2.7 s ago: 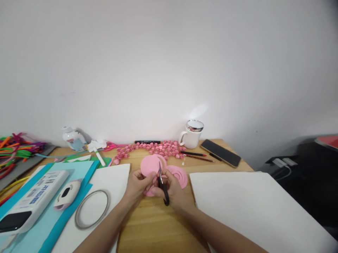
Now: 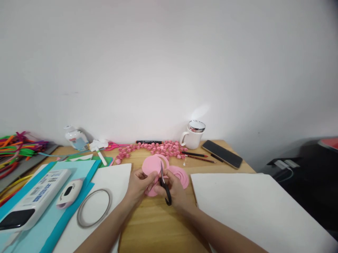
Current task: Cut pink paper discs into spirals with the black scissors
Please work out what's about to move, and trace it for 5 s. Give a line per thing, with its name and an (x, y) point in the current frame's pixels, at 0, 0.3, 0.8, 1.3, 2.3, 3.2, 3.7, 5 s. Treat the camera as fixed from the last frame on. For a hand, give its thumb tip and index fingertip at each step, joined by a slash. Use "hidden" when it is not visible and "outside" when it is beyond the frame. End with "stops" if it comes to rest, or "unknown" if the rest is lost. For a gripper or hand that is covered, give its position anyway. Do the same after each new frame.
left hand: (159, 172)/(152, 183) (158, 171)/(152, 182) (156, 170)/(152, 177) (153, 168)/(151, 173) (158, 172)/(155, 180) (154, 169)/(153, 174) (152, 167)/(150, 173) (158, 171)/(154, 177)
right hand: (153, 190)/(160, 181) (153, 189)/(159, 181) (153, 188)/(159, 182) (153, 189)/(158, 185) (152, 195)/(158, 182) (152, 191)/(158, 185) (151, 191)/(155, 186) (152, 191)/(157, 182)

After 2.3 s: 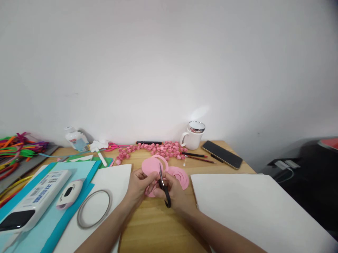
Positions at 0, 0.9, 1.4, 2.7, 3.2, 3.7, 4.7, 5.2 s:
left hand: (158, 173)/(155, 181) (154, 170)/(153, 175) (152, 168)/(150, 173) (158, 172)/(154, 178) (155, 171)/(153, 176) (152, 169)/(149, 177) (157, 173)/(155, 180) (156, 172)/(155, 179)

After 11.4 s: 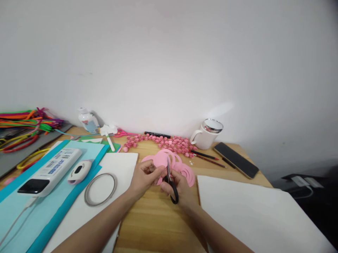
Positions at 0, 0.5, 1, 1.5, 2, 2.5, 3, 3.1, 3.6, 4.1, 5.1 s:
left hand: (164, 167)/(157, 176) (163, 165)/(157, 174) (162, 165)/(156, 173) (162, 165)/(156, 176) (164, 167)/(158, 178) (163, 165)/(159, 175) (160, 163)/(158, 170) (160, 162)/(158, 170) (164, 166)/(157, 180) (164, 168)/(157, 181) (159, 162)/(156, 175)

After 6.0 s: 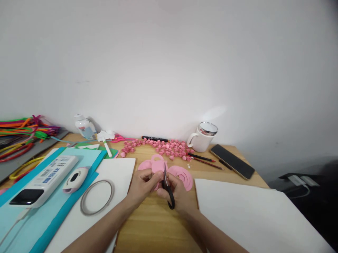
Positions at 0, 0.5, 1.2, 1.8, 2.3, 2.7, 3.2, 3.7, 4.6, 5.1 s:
left hand: (162, 172)/(152, 187) (160, 171)/(153, 186) (155, 168)/(155, 179) (160, 173)/(153, 187) (159, 172)/(152, 187) (157, 170)/(153, 185) (157, 171)/(155, 182) (160, 174)/(154, 189) (153, 167)/(153, 178) (158, 170)/(152, 184)

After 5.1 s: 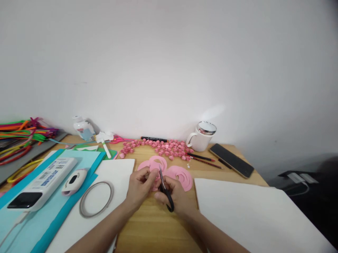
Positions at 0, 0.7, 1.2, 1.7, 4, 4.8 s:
black scissors: (165, 190) (165, 190) (165, 189) (175, 180) (195, 164) (171, 176)
pink paper disc cut into a spiral: (156, 166) (157, 167) (158, 168) (158, 175) (180, 175) (180, 175)
uncut pink paper disc: (144, 165) (144, 165) (144, 165) (144, 165) (150, 181) (151, 164)
left hand: (157, 171)/(151, 185) (156, 170)/(153, 183) (157, 171)/(154, 182) (160, 173)/(157, 185) (148, 170)/(152, 167) (151, 166)/(151, 180)
right hand: (153, 198)/(158, 191) (154, 198)/(159, 192) (154, 197)/(158, 190) (163, 179)/(167, 181) (184, 165)/(190, 159) (160, 179)/(163, 176)

